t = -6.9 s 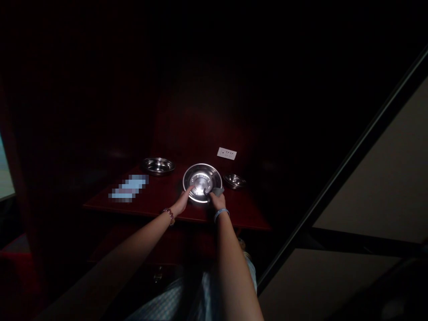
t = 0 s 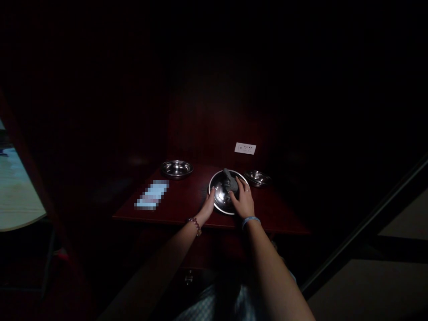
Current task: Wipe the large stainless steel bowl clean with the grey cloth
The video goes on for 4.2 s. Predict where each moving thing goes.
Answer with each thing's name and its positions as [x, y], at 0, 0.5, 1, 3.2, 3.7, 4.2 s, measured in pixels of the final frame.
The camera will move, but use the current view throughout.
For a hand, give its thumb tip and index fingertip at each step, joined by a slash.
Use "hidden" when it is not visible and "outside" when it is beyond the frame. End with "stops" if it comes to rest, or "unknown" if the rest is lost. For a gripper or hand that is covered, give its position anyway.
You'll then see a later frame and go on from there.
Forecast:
large stainless steel bowl: [228, 192] [231, 192] [230, 192] hidden [220, 184] [218, 184]
grey cloth: [231, 182] [221, 190] [220, 189] [215, 194] [213, 194] [222, 198]
right hand: [231, 190]/[235, 176] [221, 202]/[224, 184] [222, 200]/[222, 183] [209, 201]/[211, 197] [216, 201]/[213, 197] [222, 195]/[222, 195]

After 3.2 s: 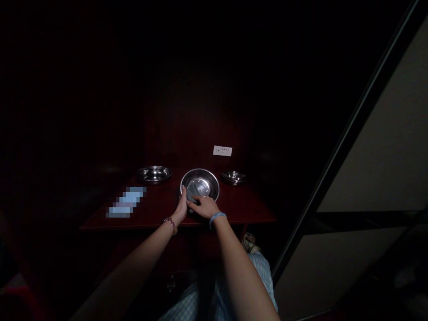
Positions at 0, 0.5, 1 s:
right hand: [187, 201]/[190, 198] [194, 201]/[192, 198] [199, 194]/[200, 195]

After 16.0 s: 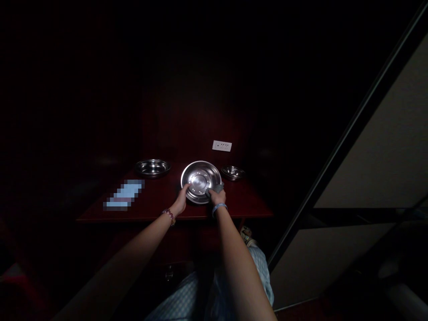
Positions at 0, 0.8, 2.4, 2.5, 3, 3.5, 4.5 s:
large stainless steel bowl: [201, 182] [207, 189] [203, 184] stops
grey cloth: [218, 188] [227, 186] [222, 186] stops
right hand: [208, 190]/[212, 188] [219, 188]/[224, 184] [215, 188]/[220, 182] stops

